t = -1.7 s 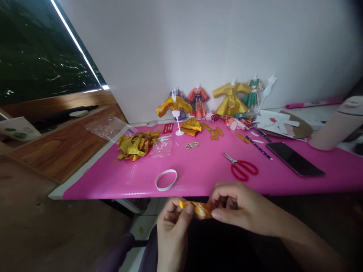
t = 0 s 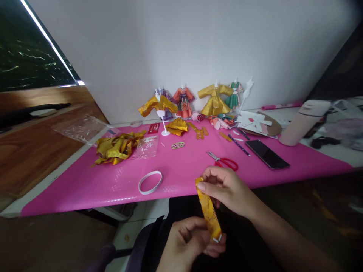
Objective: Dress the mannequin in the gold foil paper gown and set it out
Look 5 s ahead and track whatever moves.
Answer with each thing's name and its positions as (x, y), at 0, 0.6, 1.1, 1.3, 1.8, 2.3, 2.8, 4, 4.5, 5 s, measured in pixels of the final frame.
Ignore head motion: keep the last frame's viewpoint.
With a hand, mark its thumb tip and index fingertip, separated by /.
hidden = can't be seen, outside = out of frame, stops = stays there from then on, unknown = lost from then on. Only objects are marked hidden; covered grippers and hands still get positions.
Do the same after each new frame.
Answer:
gold foil paper strip: (208, 210) (208, 210) (206, 205) (206, 186) (195, 178) (196, 172) stops
white tape roll: (150, 182) (150, 182) (150, 182) (150, 182) (150, 181) (166, 190) (182, 194) (181, 208) (171, 198) (184, 204)
left hand: (217, 230)/(223, 236) (225, 233)/(226, 250) (222, 229)/(220, 239) (205, 219)/(204, 217) (158, 187)/(159, 184) (161, 196)/(162, 207) (158, 196)/(158, 196) (188, 222)/(189, 201) (175, 202)/(175, 194) (178, 212)/(179, 198)
right hand: (196, 185)/(202, 188) (195, 186)/(201, 188) (197, 182)/(201, 185) (201, 175)/(205, 179) (189, 164)/(190, 167) (192, 168)/(187, 162) (192, 206)/(193, 206) (194, 218)/(195, 225) (211, 159)/(211, 157) unknown

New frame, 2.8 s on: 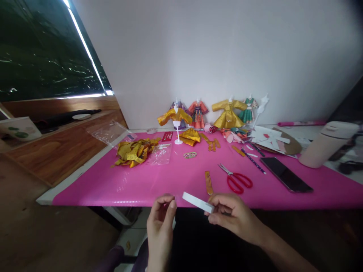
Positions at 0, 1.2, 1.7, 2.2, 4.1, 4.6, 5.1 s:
white tape roll: (198, 202) (199, 215) (187, 205) (201, 213) (199, 192) (200, 208) (196, 231)
blue patterned pen: (254, 161) (254, 161) (254, 161) (254, 161) hidden (254, 150) (296, 187)
left hand: (175, 202)/(174, 202) (204, 231)/(205, 211) (189, 210)/(189, 202) (194, 220)/(194, 207) (197, 185)/(200, 181) (196, 211)/(197, 194) (210, 243)/(196, 206)
right hand: (207, 217)/(207, 217) (210, 228)/(210, 236) (225, 171)/(224, 170) unknown

